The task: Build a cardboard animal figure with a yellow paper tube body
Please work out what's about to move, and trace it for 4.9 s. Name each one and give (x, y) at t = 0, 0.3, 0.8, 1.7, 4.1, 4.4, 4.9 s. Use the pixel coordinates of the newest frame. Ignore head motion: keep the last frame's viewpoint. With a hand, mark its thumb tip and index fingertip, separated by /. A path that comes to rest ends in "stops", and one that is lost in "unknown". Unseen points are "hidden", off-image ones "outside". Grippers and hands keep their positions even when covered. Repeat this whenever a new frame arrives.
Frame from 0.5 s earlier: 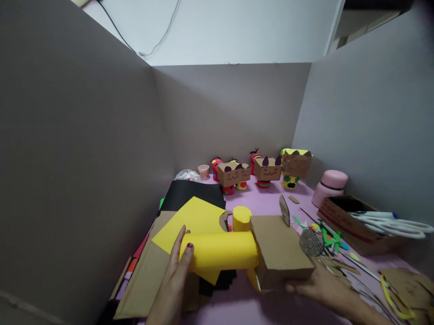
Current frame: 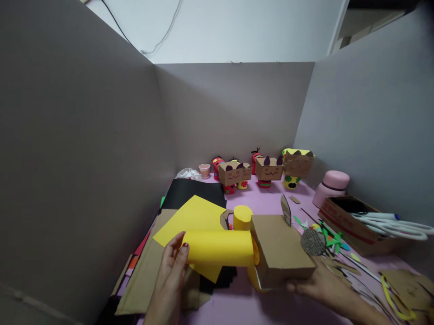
left hand: (187, 241)/(185, 233) (191, 245)/(190, 240) (199, 251)/(199, 239) (197, 260)/(194, 247) (198, 263)/(198, 247) (195, 264)/(197, 249) (193, 264)/(196, 251)
right hand: (286, 290)/(268, 254) (287, 289)/(269, 259) (285, 290)/(268, 261) (296, 292)/(282, 232) outside outside outside

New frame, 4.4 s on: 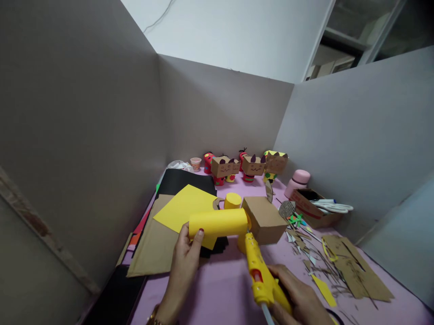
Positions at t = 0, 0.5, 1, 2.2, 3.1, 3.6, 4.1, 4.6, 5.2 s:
yellow hot glue gun: (261, 276) (256, 272) (255, 273) (254, 278) (255, 267) (255, 276) (288, 272) (313, 268) (314, 246)
right hand: (266, 305)/(259, 278) (262, 295)/(258, 273) (264, 294)/(258, 274) (265, 297)/(259, 278) (264, 288)/(258, 270) (265, 296)/(259, 279) unknown

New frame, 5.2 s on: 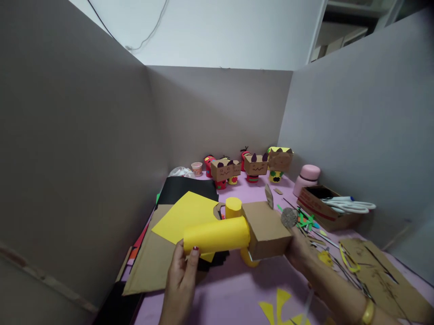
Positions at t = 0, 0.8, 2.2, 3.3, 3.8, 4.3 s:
long yellow paper tube: (216, 237) (213, 237) (211, 240) (211, 240) (213, 236) (208, 242)
left hand: (195, 246)/(195, 238) (192, 238)/(194, 233) (201, 240)/(206, 237) (201, 241)/(206, 238) (214, 259)/(195, 222) (173, 222)/(186, 217)
right hand: (283, 209)/(266, 207) (274, 216)/(265, 210) (272, 214)/(265, 210) (273, 212)/(262, 213) (271, 216)/(266, 222) (266, 214)/(262, 218)

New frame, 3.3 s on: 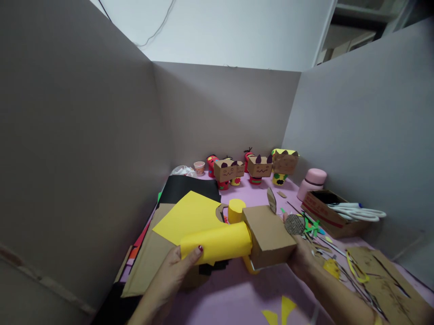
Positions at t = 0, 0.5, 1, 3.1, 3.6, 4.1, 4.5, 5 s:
long yellow paper tube: (216, 244) (218, 239) (210, 244) (254, 205) (269, 215) (274, 213) (283, 211) (276, 216)
cardboard box head with yellow base: (269, 237) (267, 235) (265, 237) (285, 237) (275, 254) (283, 256) (280, 256) (279, 256)
left hand: (206, 244)/(209, 240) (218, 263)/(199, 223) (175, 222)/(188, 218) (281, 245)/(279, 229) (262, 265)/(267, 236) (280, 240)/(269, 209) (277, 248)/(269, 217) (273, 251)/(268, 223)
right hand: (281, 217)/(268, 216) (278, 220)/(272, 226) (273, 218)/(268, 222) unknown

